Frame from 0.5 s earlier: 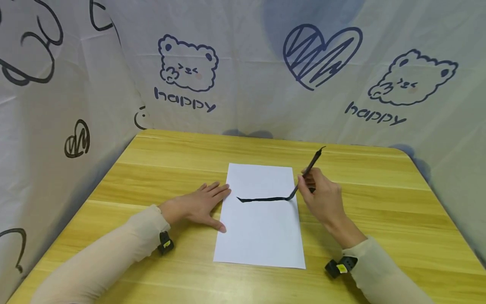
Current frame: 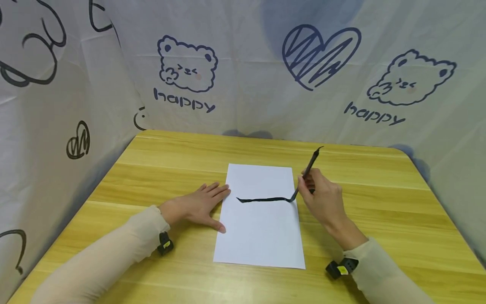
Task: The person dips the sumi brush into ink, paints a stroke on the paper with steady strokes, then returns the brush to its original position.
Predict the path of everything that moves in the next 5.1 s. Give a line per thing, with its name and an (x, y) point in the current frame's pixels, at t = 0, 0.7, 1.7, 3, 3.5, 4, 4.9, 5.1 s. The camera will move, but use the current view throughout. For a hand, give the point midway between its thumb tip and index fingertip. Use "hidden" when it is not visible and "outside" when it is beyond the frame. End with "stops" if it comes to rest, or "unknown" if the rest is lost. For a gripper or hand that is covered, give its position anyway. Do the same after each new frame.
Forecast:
black sumi brush: (306, 173) (303, 174) (304, 170) (320, 165) (326, 161) (335, 166) (336, 193) (335, 198)
right hand: (296, 175) (295, 175) (294, 170) (308, 165) (315, 161) (322, 165) (328, 191) (328, 198)

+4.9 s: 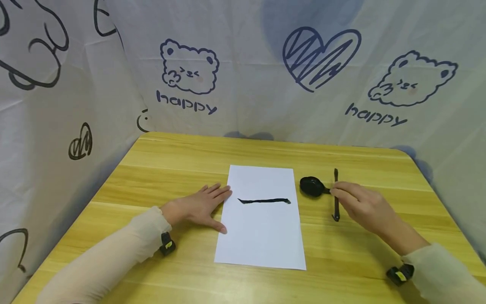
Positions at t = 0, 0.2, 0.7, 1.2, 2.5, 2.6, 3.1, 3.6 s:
black sumi brush: (336, 193) (335, 199) (334, 209) (333, 216) (333, 221) stops
right hand: (328, 192) (329, 199) (330, 208) (329, 215) (330, 222) (330, 222) (336, 216) (339, 202)

